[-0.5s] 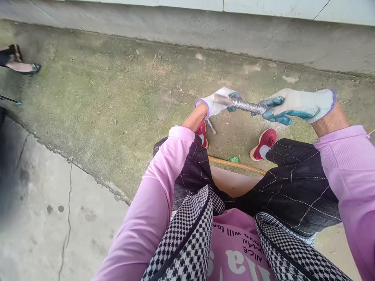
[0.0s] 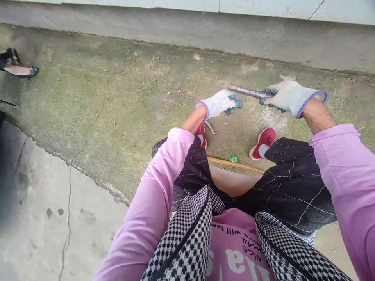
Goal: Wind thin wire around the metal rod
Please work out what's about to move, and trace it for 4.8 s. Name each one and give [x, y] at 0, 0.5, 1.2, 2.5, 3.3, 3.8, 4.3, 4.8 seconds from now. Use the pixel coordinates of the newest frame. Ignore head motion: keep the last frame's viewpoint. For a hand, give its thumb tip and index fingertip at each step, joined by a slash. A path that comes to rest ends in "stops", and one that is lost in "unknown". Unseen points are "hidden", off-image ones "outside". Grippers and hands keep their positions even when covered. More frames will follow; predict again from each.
metal rod wound with wire: [249, 92] [237, 110] [249, 74] [237, 114] [242, 83] [244, 112] [246, 73] [245, 113]
left hand: [240, 107]/[240, 108] [234, 104]/[237, 105] [238, 108]/[241, 108] [232, 108]/[238, 110] [233, 109]/[238, 109] [231, 107]/[235, 109] [233, 107]/[239, 108] [239, 105]/[236, 107]
right hand: [261, 105]/[265, 104] [255, 123]/[255, 118] [260, 97]/[259, 94] [254, 124]/[253, 121] [254, 107]/[254, 102] [259, 118]/[262, 118] [256, 100]/[256, 97] [260, 119]/[262, 119]

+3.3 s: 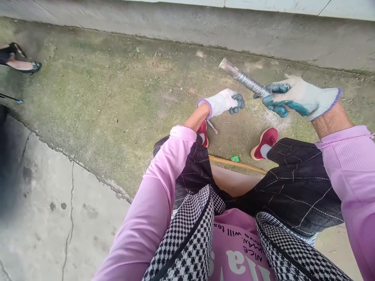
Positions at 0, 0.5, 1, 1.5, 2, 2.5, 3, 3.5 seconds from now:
metal rod wound with wire: [247, 81] [248, 111] [252, 71] [248, 112] [247, 79] [250, 108] [246, 79] [250, 108]
left hand: [237, 107]/[242, 108] [235, 105]/[239, 108] [236, 106]/[243, 106] [243, 104]/[240, 106] [239, 103]/[242, 105] [238, 109]/[240, 109] [241, 103]/[242, 105] [245, 107]/[243, 108]
right hand: [258, 106]/[258, 101] [263, 118]/[266, 117] [261, 99]/[261, 95] [263, 118]/[265, 118] [260, 104]/[258, 100] [263, 114]/[265, 115] [257, 104]/[256, 101] [264, 115]/[264, 115]

